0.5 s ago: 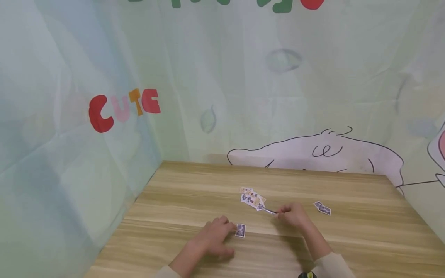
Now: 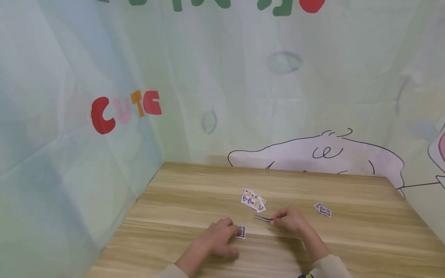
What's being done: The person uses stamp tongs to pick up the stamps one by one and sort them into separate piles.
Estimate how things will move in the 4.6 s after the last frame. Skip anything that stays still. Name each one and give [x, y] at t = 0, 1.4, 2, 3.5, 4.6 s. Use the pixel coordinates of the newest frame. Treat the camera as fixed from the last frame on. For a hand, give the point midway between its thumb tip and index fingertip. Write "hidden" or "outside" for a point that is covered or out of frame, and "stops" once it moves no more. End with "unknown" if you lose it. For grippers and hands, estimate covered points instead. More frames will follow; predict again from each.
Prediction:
metal stamp tongs: [266, 220] [257, 228] [258, 230] [263, 228] [280, 229]
dark purple stamp with white border: [241, 232] [241, 232] [240, 233] [247, 228] [263, 226]
left hand: [232, 240] [229, 240] [229, 240] [237, 237] [248, 238]
right hand: [263, 220] [254, 226] [253, 228] [262, 228] [277, 230]

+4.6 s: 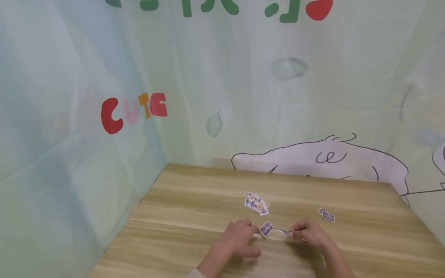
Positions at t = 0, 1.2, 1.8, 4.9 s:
metal stamp tongs: [284, 232] [305, 229] [316, 227] hidden
dark purple stamp with white border: [266, 229] [287, 225] [298, 221] [327, 218]
left hand: [251, 240] [264, 237] [270, 234] [256, 227]
right hand: [281, 233] [300, 231] [312, 229] unknown

